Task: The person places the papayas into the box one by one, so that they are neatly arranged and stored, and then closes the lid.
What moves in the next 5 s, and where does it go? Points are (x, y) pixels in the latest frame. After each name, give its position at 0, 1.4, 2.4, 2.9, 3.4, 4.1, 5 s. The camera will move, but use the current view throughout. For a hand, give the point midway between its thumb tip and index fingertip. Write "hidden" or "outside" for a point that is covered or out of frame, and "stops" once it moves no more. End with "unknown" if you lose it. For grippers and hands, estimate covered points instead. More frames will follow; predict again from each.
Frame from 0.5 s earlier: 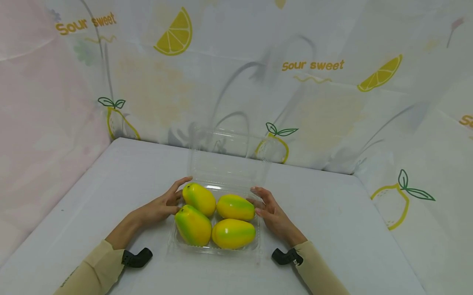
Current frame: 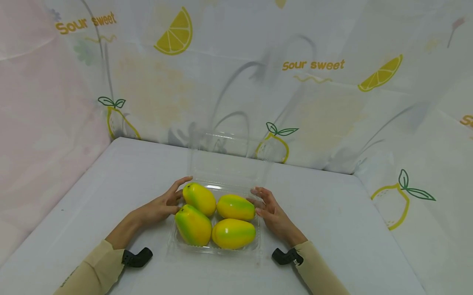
clear plastic clamshell box: (222, 202) (221, 205) (221, 208) (220, 210) (221, 211) (220, 215) (218, 217)

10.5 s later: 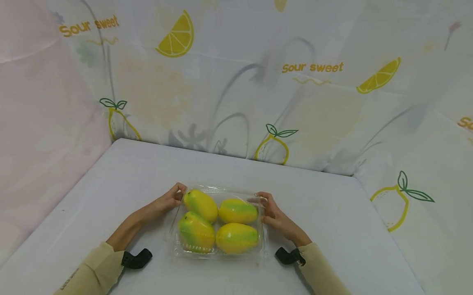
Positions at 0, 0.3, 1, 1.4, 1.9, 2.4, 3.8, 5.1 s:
clear plastic clamshell box: (220, 222) (220, 223) (221, 223) (221, 223) (221, 223) (221, 222) (223, 221) (227, 214)
left hand: (178, 199) (178, 200) (181, 196) (185, 194) (184, 193) (183, 196) (180, 204) (182, 214)
right hand: (253, 207) (253, 209) (253, 205) (251, 212) (251, 213) (252, 213) (258, 227) (262, 224)

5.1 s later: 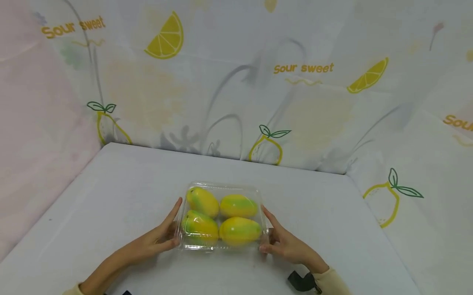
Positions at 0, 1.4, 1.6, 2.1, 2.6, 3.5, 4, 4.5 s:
clear plastic clamshell box: (222, 217) (220, 212) (219, 211) (219, 209) (220, 208) (221, 205) stops
left hand: (175, 219) (174, 217) (174, 215) (173, 212) (176, 213) (176, 210) stops

